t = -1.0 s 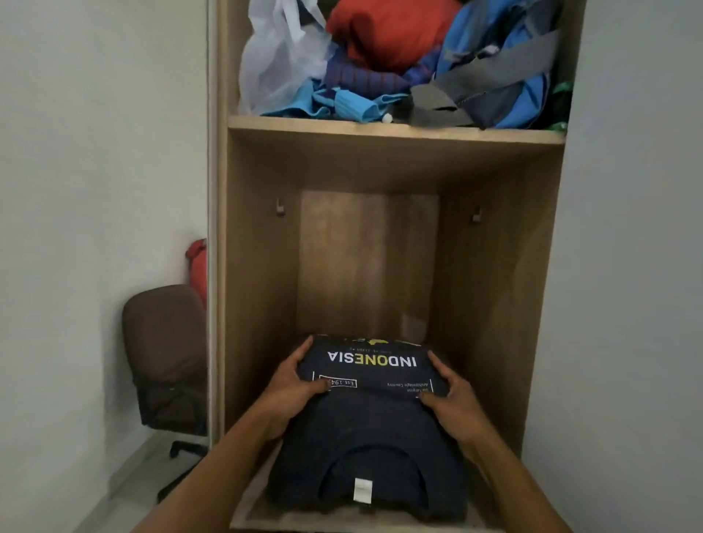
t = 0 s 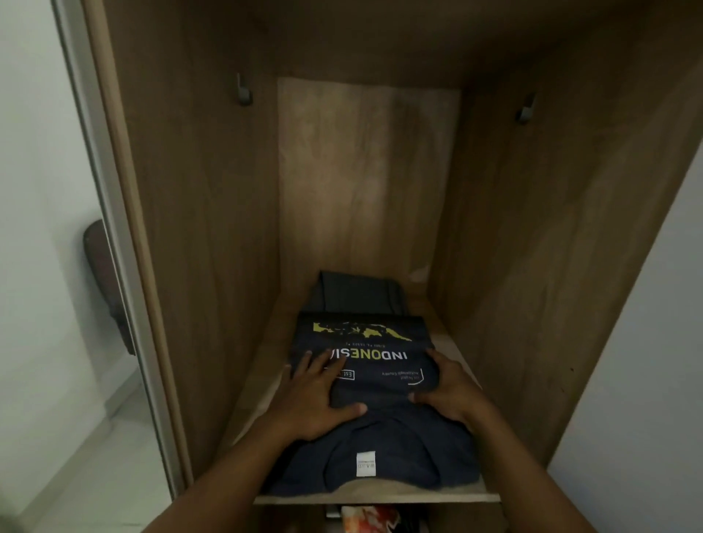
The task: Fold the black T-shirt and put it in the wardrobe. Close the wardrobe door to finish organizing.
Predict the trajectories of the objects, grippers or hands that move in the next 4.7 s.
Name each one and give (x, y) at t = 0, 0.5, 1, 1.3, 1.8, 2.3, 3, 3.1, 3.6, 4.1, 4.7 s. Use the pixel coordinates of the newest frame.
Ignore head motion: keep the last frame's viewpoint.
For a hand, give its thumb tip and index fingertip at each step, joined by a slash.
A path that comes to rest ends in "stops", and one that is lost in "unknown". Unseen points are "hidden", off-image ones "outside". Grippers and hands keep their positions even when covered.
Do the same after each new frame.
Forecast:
black T-shirt with INDONESIA print: (371, 396) (367, 378) (372, 410) (372, 410) (372, 410) (372, 410) (372, 410) (372, 410) (372, 410) hidden hidden
white wardrobe door: (648, 407) (648, 407) (648, 407) (648, 407) (648, 407) (648, 407) outside outside (611, 236) (445, 181) (423, 179)
left hand: (367, 406)/(345, 349) (362, 380)/(346, 339) (365, 381)/(345, 338) (362, 387)/(341, 331) outside/(319, 499) unknown
right hand: (413, 403)/(424, 351) (376, 370)/(392, 340) (375, 372)/(392, 341) (385, 365)/(404, 332) outside/(467, 487) unknown

